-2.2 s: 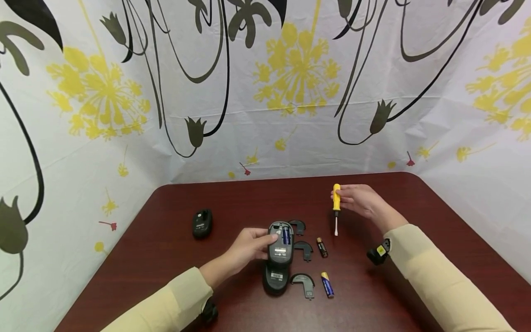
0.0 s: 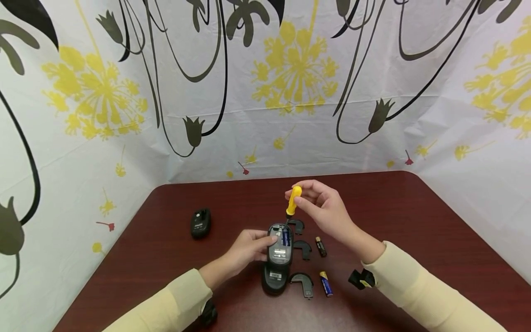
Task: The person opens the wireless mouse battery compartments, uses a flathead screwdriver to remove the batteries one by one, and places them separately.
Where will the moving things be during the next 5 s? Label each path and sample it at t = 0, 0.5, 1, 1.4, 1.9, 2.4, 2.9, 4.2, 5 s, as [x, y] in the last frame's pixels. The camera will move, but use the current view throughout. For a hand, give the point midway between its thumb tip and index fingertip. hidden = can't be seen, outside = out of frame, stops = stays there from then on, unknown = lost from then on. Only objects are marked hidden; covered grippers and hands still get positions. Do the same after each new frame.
yellow-handled flathead screwdriver: [290, 212] [285, 219] [283, 223] [285, 220] [290, 212] [293, 207] [294, 208] [292, 216] [290, 218]
right hand: [298, 195] [289, 212] [286, 220] [289, 214] [296, 195] [300, 186] [302, 189] [299, 202] [297, 205]

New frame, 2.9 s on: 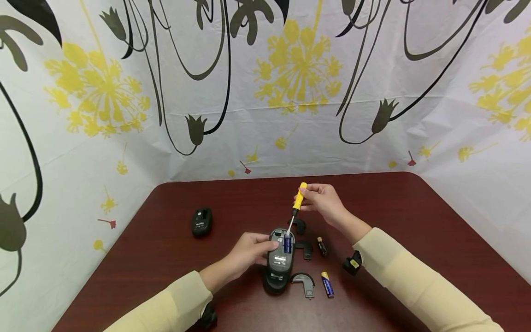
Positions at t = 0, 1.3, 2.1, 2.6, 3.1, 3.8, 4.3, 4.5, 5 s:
yellow-handled flathead screwdriver: [296, 207] [294, 216] [292, 217] [293, 213] [296, 205] [319, 193] [341, 195] [347, 197] [356, 203]
right hand: [304, 189] [302, 202] [299, 205] [302, 199] [305, 188] [329, 174] [347, 174] [353, 177] [361, 184]

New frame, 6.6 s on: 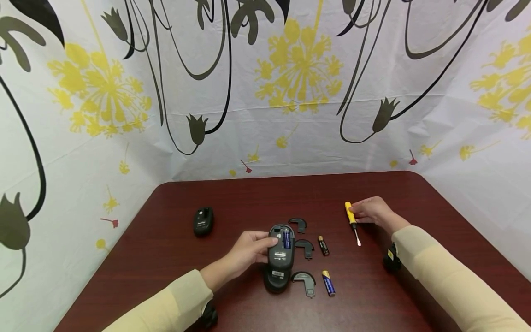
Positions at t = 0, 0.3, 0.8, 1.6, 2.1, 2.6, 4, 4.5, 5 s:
left hand: [284, 239] [283, 239] [284, 240] [284, 240] [284, 240] [284, 239] [287, 244] [288, 247] [289, 249]
right hand: [354, 209] [354, 209] [355, 210] [357, 210] [354, 202] [337, 202] [296, 234] [296, 239] [296, 241]

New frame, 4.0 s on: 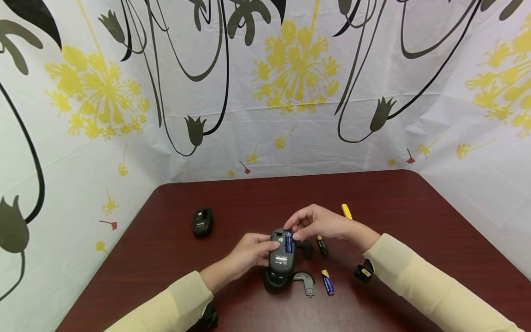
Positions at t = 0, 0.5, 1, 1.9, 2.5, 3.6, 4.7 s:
black wireless mouse: [281, 251] [284, 253] [284, 254] [282, 253] [280, 253] [269, 239] [247, 225]
blue AA battery: [288, 243] [290, 245] [291, 246] [293, 227] [307, 201] [318, 218] [317, 223]
left hand: [286, 244] [287, 246] [287, 249] [286, 247] [285, 246] [272, 232] [247, 217]
right hand: [295, 234] [294, 238] [295, 241] [299, 220] [311, 193] [322, 211] [321, 219]

